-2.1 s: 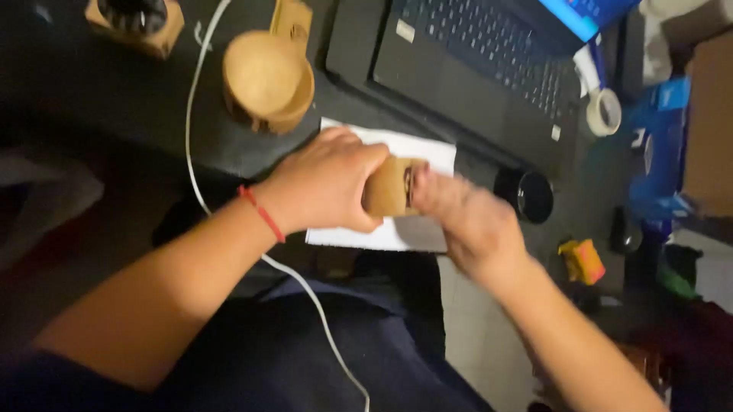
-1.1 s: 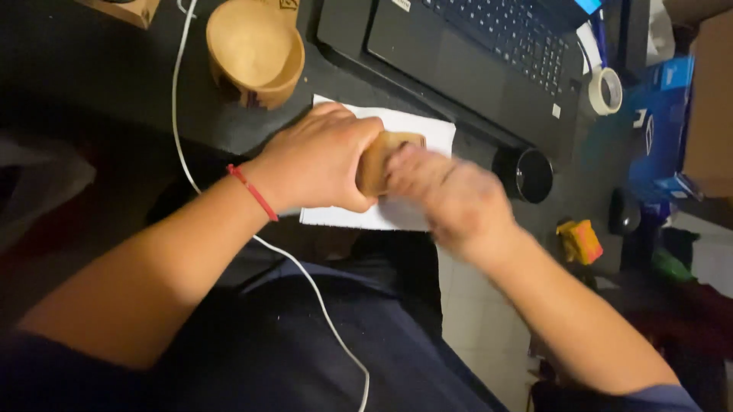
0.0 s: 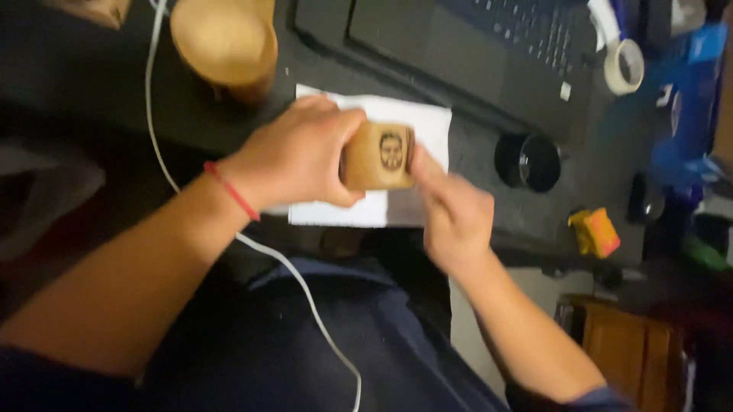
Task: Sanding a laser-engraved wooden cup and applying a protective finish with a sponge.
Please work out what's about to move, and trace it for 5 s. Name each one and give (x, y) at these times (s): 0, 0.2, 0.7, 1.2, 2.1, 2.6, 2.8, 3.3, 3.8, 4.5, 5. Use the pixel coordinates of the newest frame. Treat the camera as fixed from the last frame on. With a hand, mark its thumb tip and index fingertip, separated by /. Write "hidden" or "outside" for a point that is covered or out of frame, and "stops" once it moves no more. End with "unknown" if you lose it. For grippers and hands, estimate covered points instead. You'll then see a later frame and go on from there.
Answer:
wooden cup engraved with a bearded face: (377, 156) (377, 161) (374, 155) (368, 168) (365, 165) (383, 164) (389, 155) (384, 156) (380, 154) (391, 160) (386, 160)
reddish-brown sandpaper: (412, 153) (407, 140) (349, 172) (375, 158) (367, 156) (407, 160) (371, 189) (370, 182) (389, 164) (453, 153) (429, 170)
left hand: (352, 202)/(348, 146) (357, 205)/(353, 149) (354, 200)/(351, 156) (354, 207)/(355, 155) (358, 204)/(380, 119) (368, 213)/(358, 146) (360, 203)/(345, 154) (356, 209)/(342, 159) (366, 200)/(347, 150) stops
right hand: (427, 181)/(415, 165) (414, 164)/(404, 149) (376, 203)/(347, 195) (406, 157)/(378, 137) (409, 166)/(369, 161) (419, 179)/(407, 165) (402, 216)/(368, 199) (390, 208)/(375, 214) (409, 188)/(392, 164) (474, 163)/(474, 138) (434, 181)/(426, 166)

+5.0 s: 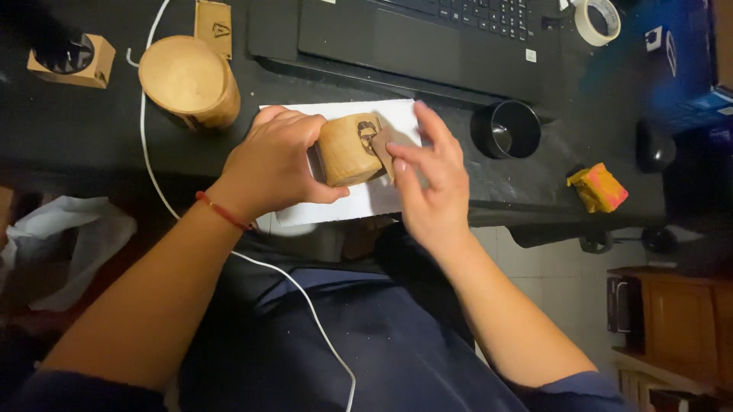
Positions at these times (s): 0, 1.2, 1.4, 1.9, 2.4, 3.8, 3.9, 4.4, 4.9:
wooden cup engraved with a bearded face: (349, 149) (342, 140) (352, 144) hidden hidden (417, 193) stops
reddish-brown sandpaper: (392, 150) (360, 117) (432, 116) (474, 155) (466, 133) (494, 168) (476, 154) (499, 196) (484, 169)
left hand: (341, 194)/(322, 147) (351, 189)/(327, 131) (353, 195)/(339, 95) (431, 180)/(463, 146) (449, 129)/(443, 153) (458, 186)/(468, 155) (409, 145)/(435, 131) (435, 179)/(455, 221) (435, 177)/(465, 161)
right hand: (399, 160)/(387, 146) (387, 137)/(367, 121) (459, 115)/(434, 98) (520, 158)/(481, 132) (475, 172)/(518, 134) (509, 189)/(501, 184) (534, 179)/(521, 177) (535, 189)/(546, 199) (536, 192)/(530, 173)

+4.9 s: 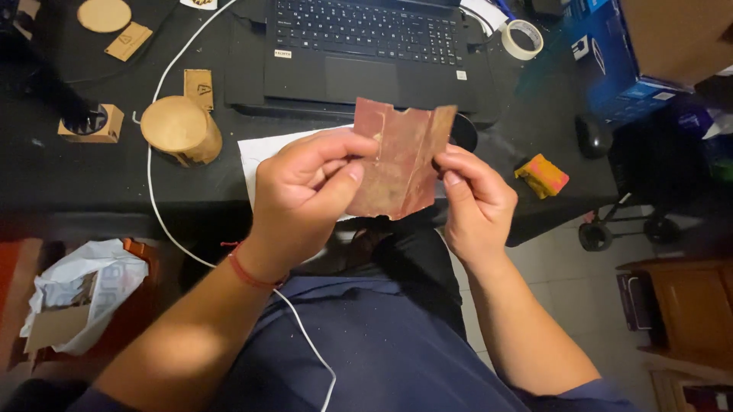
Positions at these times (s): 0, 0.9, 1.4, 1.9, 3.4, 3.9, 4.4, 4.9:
wooden cup engraved with a bearded face: (311, 163) (311, 163) (311, 163) (311, 163) (296, 167) stops
reddish-brown sandpaper: (397, 158) (395, 172) (395, 184) (405, 190) (326, 165) (326, 159) (323, 166) (331, 173)
left hand: (353, 165)/(371, 150) (394, 203)/(402, 142) (396, 188)/(403, 174) (405, 227)/(398, 183) (317, 203)/(296, 155) (314, 201)/(295, 159) stops
right hand: (450, 173)/(444, 159) (410, 205)/(408, 177) (426, 197)/(445, 186) (416, 203)/(425, 187) (333, 181)/(321, 178) (330, 186)/(325, 173) (343, 182)/(319, 183) (355, 188)/(328, 189)

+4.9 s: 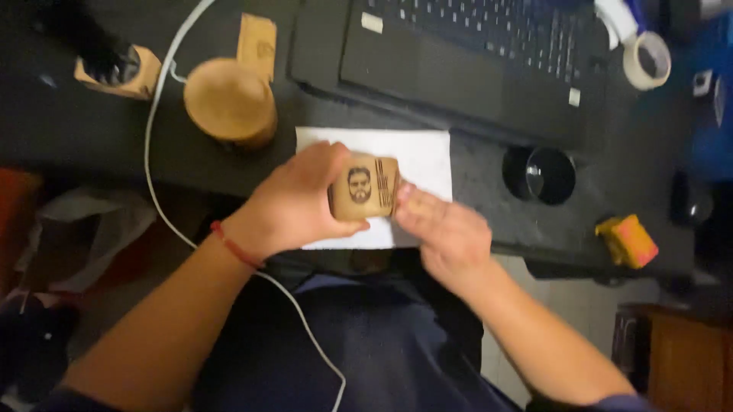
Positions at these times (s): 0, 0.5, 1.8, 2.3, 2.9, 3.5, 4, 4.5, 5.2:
reddish-brown sandpaper: (400, 196) (410, 199) (396, 177) (374, 173) (375, 151) (393, 175) (369, 194) (378, 175) (372, 210)
left hand: (376, 225)/(354, 168) (367, 225)/(348, 165) (374, 218)/(353, 166) (369, 224)/(350, 169) (366, 224)/(351, 172) (362, 235)/(364, 158) (368, 239)/(362, 149) (374, 225)/(355, 183) (366, 223)/(353, 185)
right hand: (425, 221)/(393, 215) (413, 208)/(405, 203) (414, 198)/(394, 192) (403, 186)/(373, 185) (414, 184)/(386, 176) (413, 194)/(388, 191) (396, 210)/(362, 210) (401, 145)/(375, 138) (395, 240)/(376, 219)

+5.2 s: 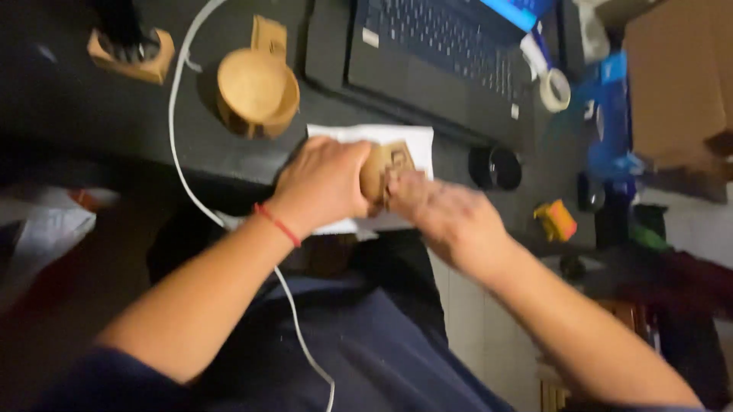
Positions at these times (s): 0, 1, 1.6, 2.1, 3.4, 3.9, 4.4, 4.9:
reddish-brown sandpaper: (392, 188) (389, 171) (395, 166) (390, 169) (412, 165) (412, 146) (408, 151) (418, 210)
left hand: (375, 205)/(362, 172) (377, 212)/(363, 172) (382, 206)/(363, 172) (378, 206)/(364, 168) (379, 210)/(359, 164) (378, 211)/(354, 168) (376, 209)/(356, 168) (372, 207)/(379, 165)
right hand: (413, 211)/(394, 195) (412, 184)/(393, 173) (409, 179)/(389, 175) (408, 193)/(391, 187) (415, 179)/(413, 165) (429, 160)/(409, 153) (416, 163)/(403, 153) (422, 207)/(420, 197)

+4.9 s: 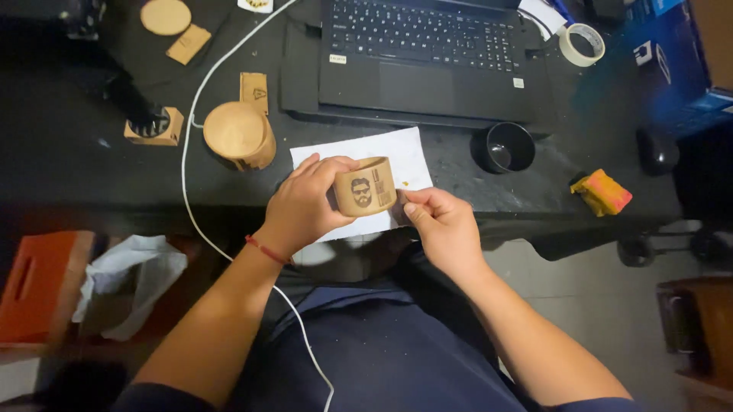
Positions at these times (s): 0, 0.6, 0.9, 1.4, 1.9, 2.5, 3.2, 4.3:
wooden cup engraved with a bearded face: (365, 188) (364, 179) (365, 183) (361, 179) (350, 173) (360, 166) (355, 171) (337, 191)
reddish-brown sandpaper: (402, 207) (433, 200) (428, 226) (433, 184) (366, 136) (405, 128) (437, 187) hidden
left hand: (358, 212)/(351, 172) (365, 212)/(352, 160) (366, 213)/(358, 155) (367, 211)/(350, 159) (360, 199)/(337, 165) (362, 199)/(341, 166) (361, 204)/(338, 167) (345, 219)/(322, 188)
right hand: (405, 204)/(402, 194) (450, 193)/(445, 177) (433, 218)/(416, 157) (442, 169)/(438, 140) (389, 133)/(396, 100) (417, 127)/(425, 106) (437, 182)/(444, 162) (406, 202)/(391, 185)

